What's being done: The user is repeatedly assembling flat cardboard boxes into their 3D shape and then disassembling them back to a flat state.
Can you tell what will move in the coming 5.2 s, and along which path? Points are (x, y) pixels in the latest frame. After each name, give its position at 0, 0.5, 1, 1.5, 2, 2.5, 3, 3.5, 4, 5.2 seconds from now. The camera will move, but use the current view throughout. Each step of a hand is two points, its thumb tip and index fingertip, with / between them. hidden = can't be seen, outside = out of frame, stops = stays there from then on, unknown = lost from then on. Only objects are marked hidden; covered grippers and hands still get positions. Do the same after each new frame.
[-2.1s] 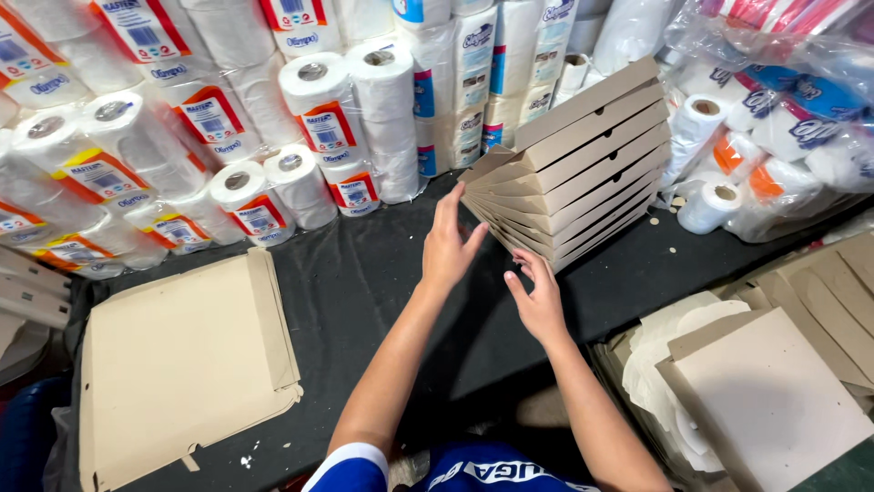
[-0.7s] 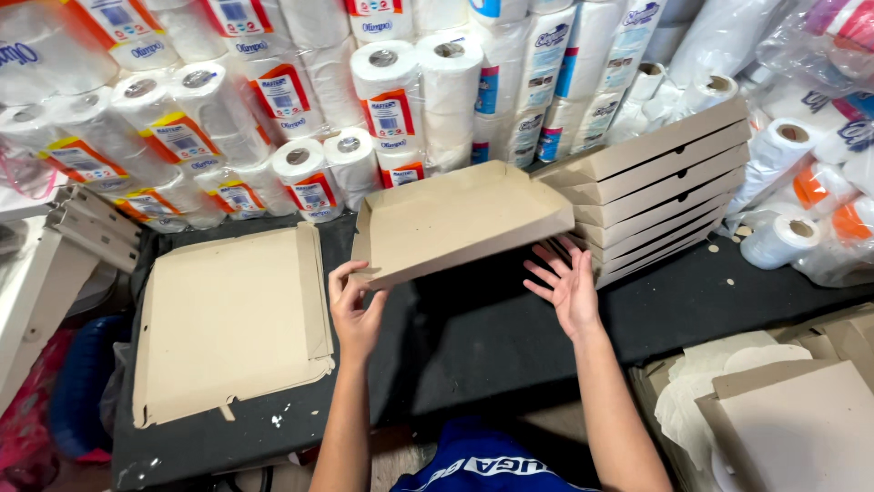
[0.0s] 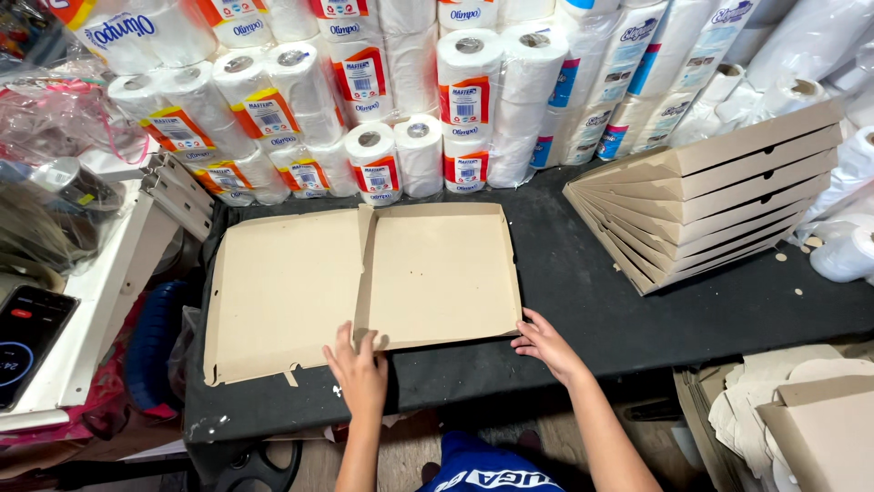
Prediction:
brown cardboard box tray: (440, 273) (434, 280) (444, 284) (447, 286) (435, 295) (454, 281) (440, 284) (422, 281) (408, 284) (448, 324)
left hand: (377, 353)/(373, 333) (492, 349)/(491, 349) (506, 351)/(501, 356) (520, 352)/(505, 349) (485, 354)/(495, 347) (432, 354)/(448, 351) (490, 355)/(488, 355) (474, 358)/(468, 366) (471, 350)/(462, 345) (432, 395)/(442, 397)
right hand: (518, 323)/(519, 310) (508, 340)/(515, 327) (514, 349)/(517, 337) (521, 360)/(518, 340) (494, 390)/(484, 371) (539, 326)/(538, 321) (508, 343)/(507, 339) (478, 356)/(481, 350) (462, 371)/(462, 356) (534, 361)/(526, 348)

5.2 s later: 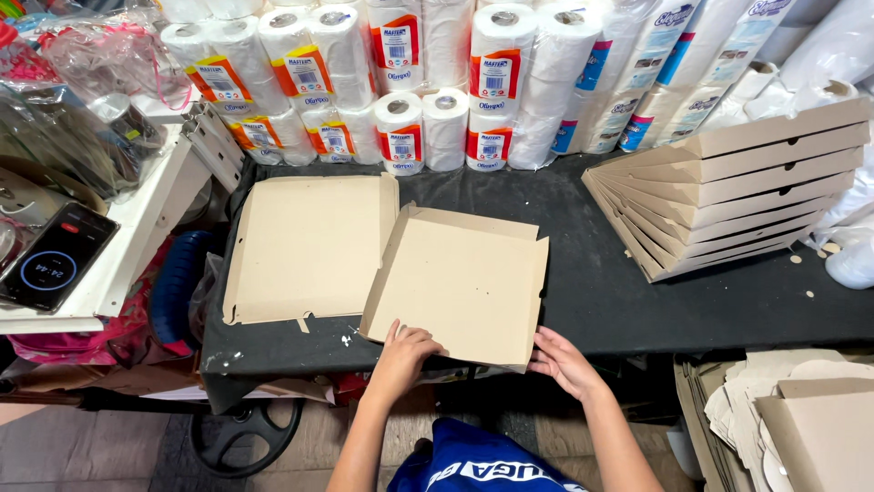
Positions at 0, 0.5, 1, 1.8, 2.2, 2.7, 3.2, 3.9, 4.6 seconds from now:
brown cardboard box tray: (457, 287) (460, 278) (460, 267) (462, 263) (447, 222) (360, 257) (324, 258) (312, 251) (314, 253)
left hand: (435, 354)/(444, 357) (504, 350)/(506, 351) (514, 332)/(509, 334) (480, 322)/(498, 302) (408, 312)/(408, 298) (299, 347)/(294, 335) (268, 328)/(257, 319) (281, 320)/(244, 316) (297, 321)/(285, 304)
right hand: (536, 333)/(530, 323) (529, 340)/(533, 316) (525, 331)/(532, 310) (550, 317)/(534, 294) (489, 330)/(488, 301) (449, 334)/(445, 302) (400, 304)/(404, 280) (378, 283)/(393, 251) (398, 317)/(396, 300)

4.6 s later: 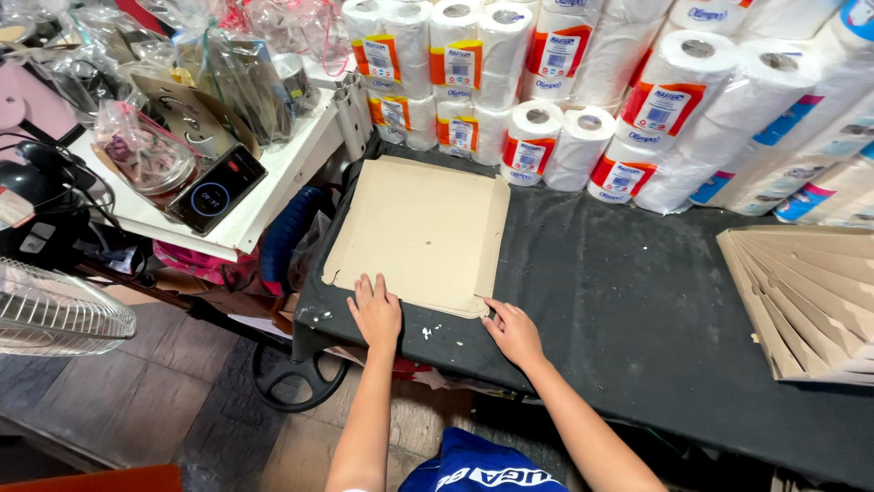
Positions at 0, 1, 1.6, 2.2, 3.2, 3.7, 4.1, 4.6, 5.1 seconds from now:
brown cardboard box tray: (826, 246) (826, 246) outside outside (581, 191) (561, 275) (576, 288) (575, 288) (588, 296)
left hand: (388, 293)/(381, 275) (682, 320)/(685, 296) outside outside (586, 324)/(606, 325) (577, 362)/(591, 352) (589, 380)/(609, 367) (604, 373)/(593, 377) (569, 369)/(562, 348)
right hand: (485, 321)/(486, 302) (698, 382)/(706, 357) (763, 427)/(777, 405) (737, 423)/(750, 399) (634, 391)/(630, 369) (623, 385)/(618, 364) (632, 380)/(635, 363) (618, 378)/(633, 364) (657, 385)/(648, 370)

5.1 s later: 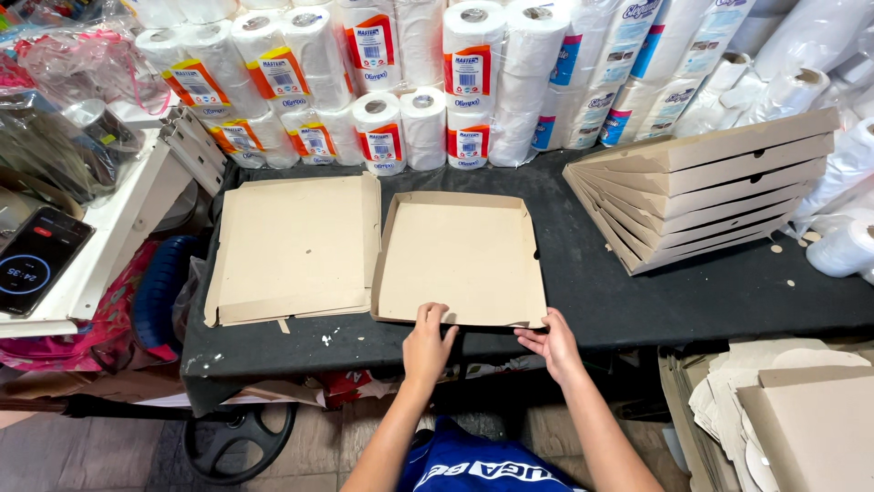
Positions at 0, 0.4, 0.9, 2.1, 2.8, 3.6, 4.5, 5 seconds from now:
brown cardboard box tray: (459, 260) (472, 259) (491, 261) (477, 257) (474, 253) (493, 262) (490, 259) (510, 267)
left hand: (460, 330)/(450, 314) (459, 327)/(454, 328) (496, 350)/(496, 336) (505, 337)/(503, 334) (451, 309)/(445, 309) (492, 358)/(496, 337) (484, 345)/(484, 342) (448, 334)/(453, 311)
right hand: (542, 319)/(534, 309) (534, 307)/(525, 305) (531, 316)/(526, 314) (513, 325)/(541, 299) (567, 305)/(546, 299) (529, 313)/(542, 305) (517, 314)/(556, 293) (561, 321)/(587, 296)

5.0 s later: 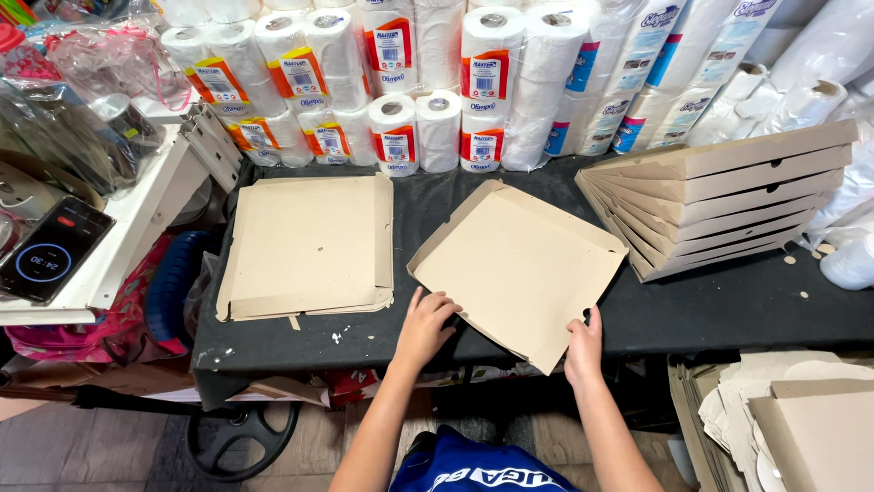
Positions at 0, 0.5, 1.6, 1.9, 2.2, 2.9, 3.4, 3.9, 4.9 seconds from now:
brown cardboard box tray: (519, 271) (505, 274) (490, 264) (492, 264) (492, 262) (503, 271) (506, 253) (437, 209) (333, 239)
left hand: (456, 335)/(461, 312) (457, 331)/(451, 322) (490, 348)/(489, 340) (481, 350)/(476, 351) (483, 350)/(476, 351) (464, 342)/(481, 324) (429, 308)/(443, 293) (358, 322)/(356, 313) (284, 300)/(277, 295)
right hand: (569, 325)/(595, 302) (573, 321)/(590, 301) (534, 313)/(550, 305) (543, 311)/(554, 307) (538, 313)/(546, 306) (559, 317)/(557, 297) (547, 303)/(530, 292) (487, 327)/(489, 302) (410, 297)/(416, 283)

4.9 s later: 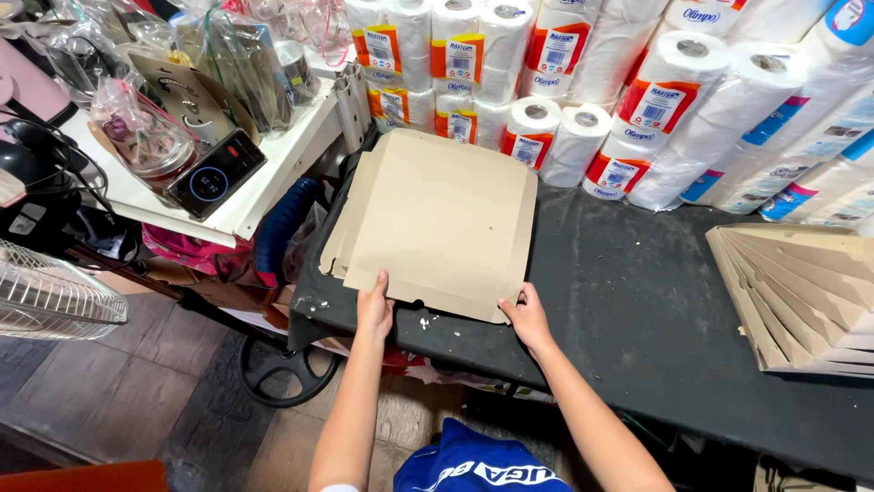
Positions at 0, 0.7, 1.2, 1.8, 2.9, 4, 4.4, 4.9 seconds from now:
brown cardboard box tray: (442, 223) (427, 223) (421, 222) stops
brown cardboard box tray: (813, 246) (813, 246) (813, 246) (813, 246) (813, 246) (813, 246) outside outside
left hand: (383, 269)/(375, 261) (373, 263)/(355, 268) (366, 270)/(361, 279) (362, 268)/(357, 274) (394, 286)/(385, 271) (816, 300)/(813, 274) outside/(868, 245) outside
right hand: (500, 301)/(509, 289) (466, 298)/(478, 271) (460, 305)/(474, 277) (463, 303)/(470, 279) (477, 320)/(478, 296) (712, 357)/(718, 344) stops

